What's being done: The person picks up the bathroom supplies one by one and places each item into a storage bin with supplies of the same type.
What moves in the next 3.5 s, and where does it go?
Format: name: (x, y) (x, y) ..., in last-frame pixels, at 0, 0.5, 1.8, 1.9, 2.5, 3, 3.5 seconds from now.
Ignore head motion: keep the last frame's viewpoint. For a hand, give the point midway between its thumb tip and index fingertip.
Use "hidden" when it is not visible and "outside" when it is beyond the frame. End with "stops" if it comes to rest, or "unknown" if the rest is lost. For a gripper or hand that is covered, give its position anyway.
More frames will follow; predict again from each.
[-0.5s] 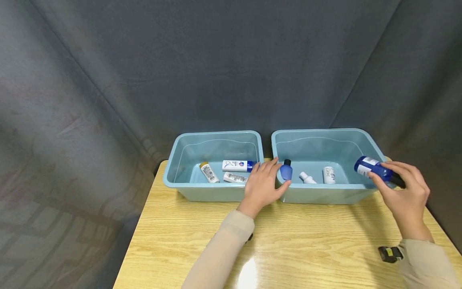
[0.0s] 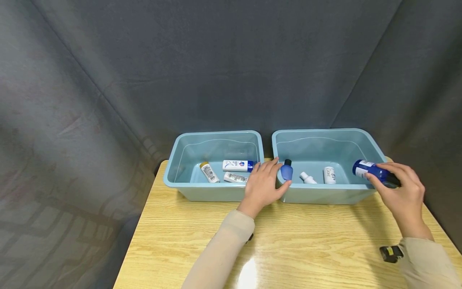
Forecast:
dark blue bottle with black cap and white label: (375, 173) (369, 174) (367, 175) (367, 175) (366, 175) (342, 176) (342, 176)
right hand: (382, 173) (376, 175) (370, 174) (369, 174) (368, 174) (374, 172) (376, 171)

